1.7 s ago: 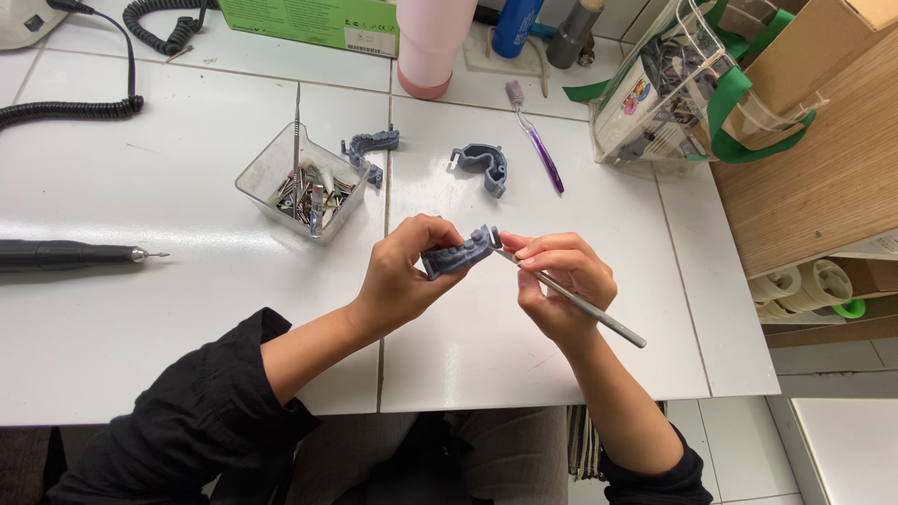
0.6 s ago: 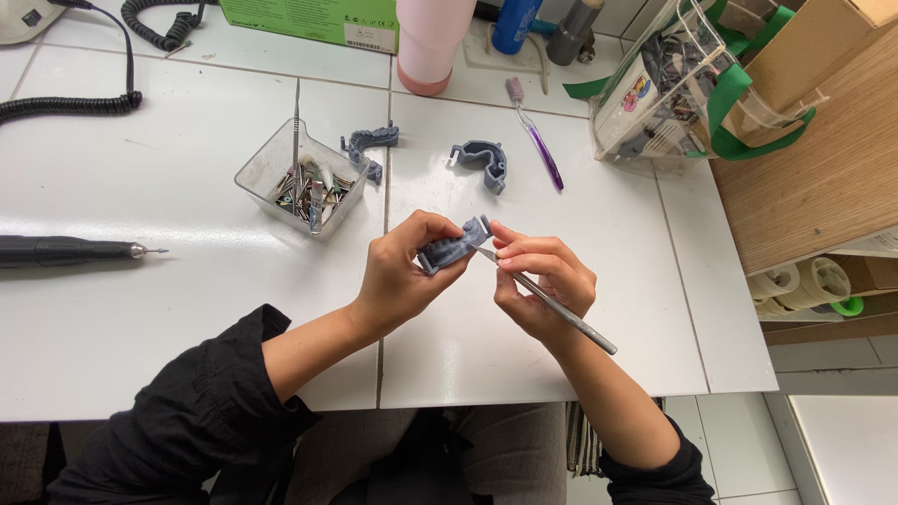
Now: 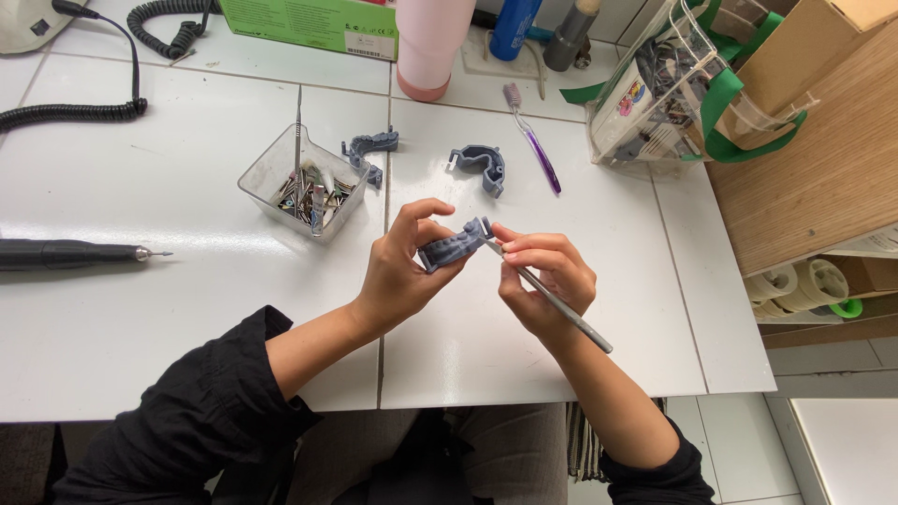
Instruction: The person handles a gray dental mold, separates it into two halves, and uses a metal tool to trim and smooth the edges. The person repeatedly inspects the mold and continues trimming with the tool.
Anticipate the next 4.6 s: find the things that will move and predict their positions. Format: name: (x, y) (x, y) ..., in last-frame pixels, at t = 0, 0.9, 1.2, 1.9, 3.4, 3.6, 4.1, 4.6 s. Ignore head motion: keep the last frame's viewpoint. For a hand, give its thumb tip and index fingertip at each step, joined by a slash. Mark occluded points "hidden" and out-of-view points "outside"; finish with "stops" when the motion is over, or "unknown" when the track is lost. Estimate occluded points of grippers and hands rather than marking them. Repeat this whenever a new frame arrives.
gray dental arch mold: (456, 247) (456, 249) (458, 252) (459, 248) (477, 248) (467, 265) (449, 258) (451, 264)
metal craft knife: (551, 299) (550, 301) (555, 294) (565, 291) (576, 286) (578, 282) (577, 277) (579, 274)
left hand: (468, 254)/(448, 208) (465, 258)/(468, 211) (467, 261)/(463, 212) (467, 256)/(464, 214) (463, 259)/(471, 251) (458, 271)/(475, 257) (449, 281)/(443, 193) (449, 297)/(450, 227)
right hand: (503, 257)/(511, 255) (497, 270)/(501, 269) (502, 262)/(506, 260) (515, 258)/(517, 256) (529, 249)/(532, 249) (533, 245)/(536, 243) (536, 241)/(537, 241) (536, 236)/(537, 236)

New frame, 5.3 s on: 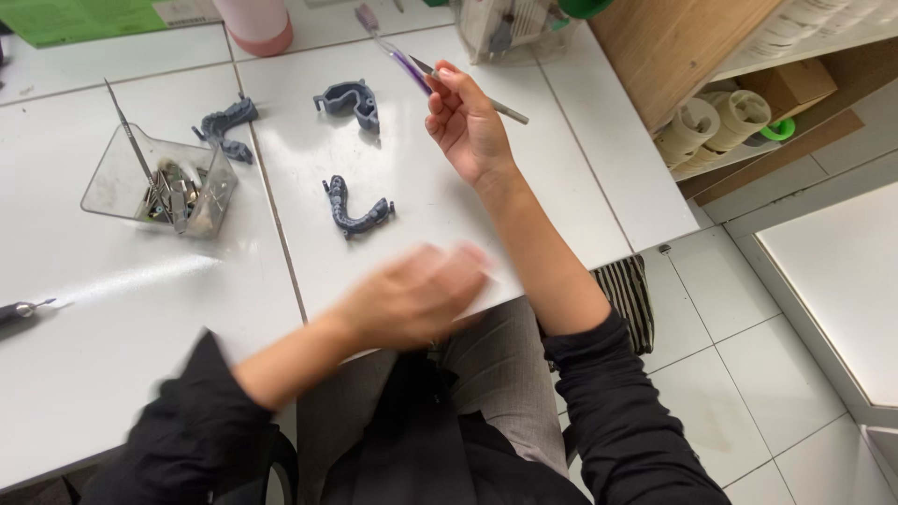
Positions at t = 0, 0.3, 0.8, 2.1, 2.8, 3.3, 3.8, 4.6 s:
gray dental arch mold: (348, 219) (348, 219) (348, 219) (331, 171) (333, 170) (333, 172) (331, 172) (313, 152)
metal craft knife: (477, 95) (493, 50) (605, 64) (433, 144) (425, 180) (424, 179) (426, 179) (452, 144)
left hand: (469, 295)/(490, 275) (544, 255)/(595, 239) (360, 226)/(301, 126) (350, 194)/(323, 134) (353, 199)/(320, 130) (353, 198)/(324, 130) (353, 198)/(323, 130) (339, 181)/(302, 124)
right hand: (447, 71)/(443, 64) (511, 42)/(505, 37) (545, 51)/(534, 43) (386, 142)/(386, 134) (365, 183)/(363, 177) (367, 180)/(366, 174) (369, 179)/(367, 176) (402, 127)/(403, 123)

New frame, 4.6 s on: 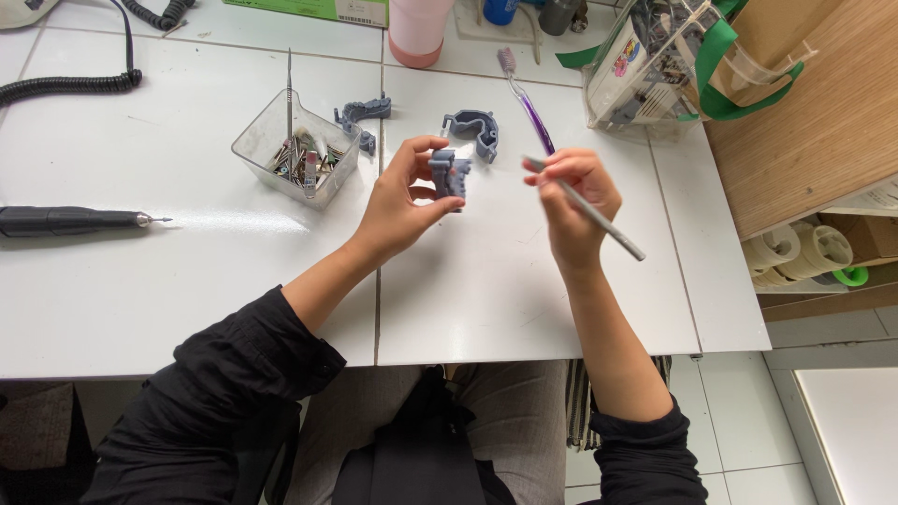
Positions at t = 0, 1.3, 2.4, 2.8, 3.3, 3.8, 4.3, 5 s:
gray dental arch mold: (449, 175) (484, 210) (483, 208) (478, 206) (473, 205) (482, 211) (474, 174) (474, 180)
metal craft knife: (584, 206) (584, 206) (586, 207) (557, 223) (544, 229) (556, 225) (559, 223) (542, 237)
left hand: (462, 207)/(448, 149) (462, 223)/(465, 200) (467, 216)/(462, 193) (466, 216)/(459, 192) (467, 217)/(462, 193) (461, 213)/(468, 186) (458, 203)/(452, 178) (447, 202)/(446, 194)
right hand: (541, 177)/(544, 175) (541, 175)/(548, 171) (542, 175)/(549, 171) (508, 205)/(513, 198) (495, 211)/(499, 205) (507, 201)/(515, 195) (514, 195)/(522, 192) (494, 206)/(504, 203)

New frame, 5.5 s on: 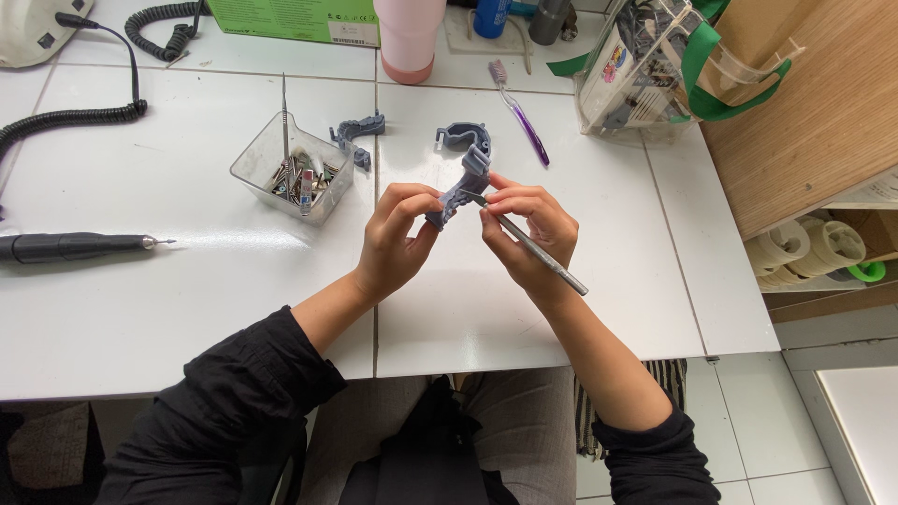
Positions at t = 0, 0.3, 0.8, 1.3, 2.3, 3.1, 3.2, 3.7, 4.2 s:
gray dental arch mold: (464, 188) (465, 188) (465, 188) (467, 188) (445, 197) (437, 203) (437, 203) hidden hidden
gray dental arch mold: (466, 136) (466, 136) (466, 136) (466, 136) (466, 136) (486, 150) (497, 142) (459, 190) (454, 175)
metal craft knife: (526, 241) (527, 242) (528, 244) (529, 244) (580, 198) (593, 190) (600, 189) (570, 160) (557, 203)
left hand: (441, 213)/(436, 203) (441, 214)/(436, 204) (445, 217)/(439, 207) (447, 218)/(439, 205) (444, 203)/(431, 173) (494, 176)/(506, 132) (508, 164)/(513, 124) (424, 140)/(479, 168) (419, 157)/(463, 143)
right hand: (483, 213)/(491, 211) (481, 212)/(490, 209) (481, 212)/(489, 210) (481, 213)/(491, 210) (544, 164)/(554, 164) (566, 156)/(578, 155) (573, 154)/(586, 148) (530, 131)/(538, 123) (517, 175)/(524, 166)

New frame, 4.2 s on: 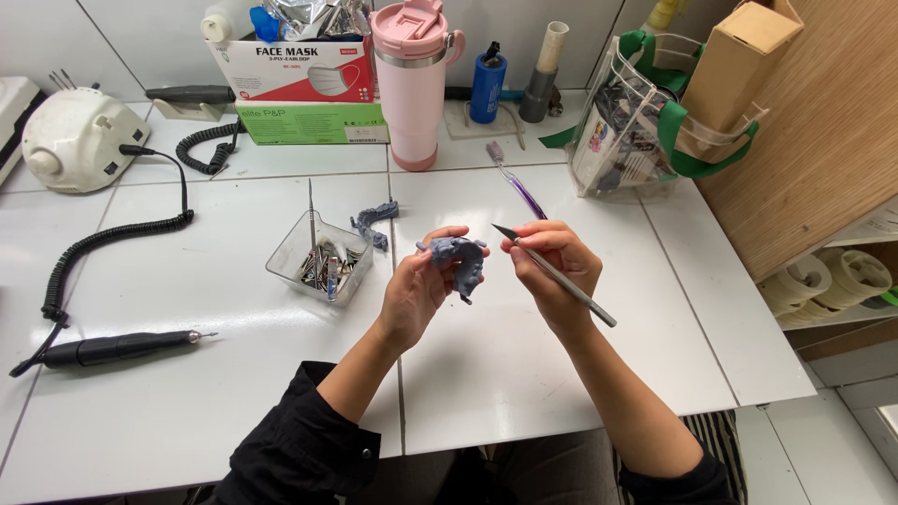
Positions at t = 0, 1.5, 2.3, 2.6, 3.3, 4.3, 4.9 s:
metal craft knife: (556, 275) (540, 297) (551, 298) (552, 300) (546, 310) (541, 302) (534, 315)
left hand: (428, 248)/(466, 230) (453, 268)/(464, 246) (452, 271)/(463, 249) (451, 270)/(463, 247) (448, 268)/(462, 246) (460, 267)/(460, 252) (460, 268)/(462, 255)
right hand: (517, 252)/(522, 246) (492, 275)/(497, 269) (498, 275)/(502, 270) (496, 275)/(502, 272) (493, 273)/(501, 274) (484, 274)/(489, 270) (487, 268)/(494, 266)

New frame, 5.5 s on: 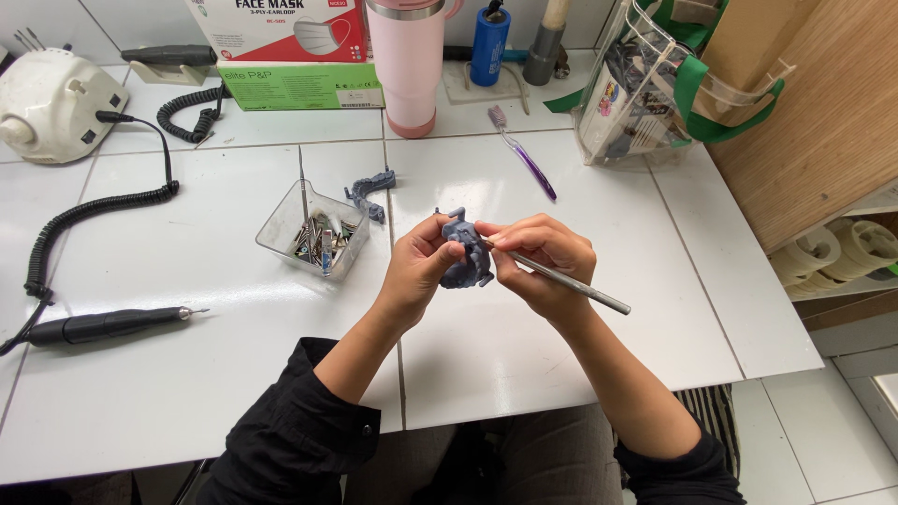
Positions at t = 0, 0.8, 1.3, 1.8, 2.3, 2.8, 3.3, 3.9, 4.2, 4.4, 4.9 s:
gray dental arch mold: (466, 252) (462, 256) (463, 253) (466, 254) (466, 256) (464, 252) (465, 250) (464, 251) (465, 251) (466, 249) (438, 221)
metal craft knife: (556, 276) (542, 293) (544, 285) (570, 255) (553, 278) (548, 286) (554, 259) (557, 255) (556, 255) (553, 243) (561, 233)
left hand: (458, 244)/(465, 237) (457, 248)/(463, 237) (451, 237)/(469, 231) (450, 242)/(468, 236) (467, 249)/(471, 236) (469, 249)/(470, 237) (473, 252)/(469, 238) (473, 252)/(466, 239) (472, 254)/(467, 240) (467, 248)/(464, 236) (415, 207)/(428, 204)
right hand: (495, 250)/(498, 246) (485, 255)/(492, 255) (486, 247)/(492, 247) (514, 221)/(514, 223) (489, 254)/(495, 249) (484, 250)/(493, 251) (500, 241)/(501, 242) (499, 244)/(500, 243) (499, 243)/(499, 243) (510, 231)/(509, 232) (524, 214)/(520, 211)

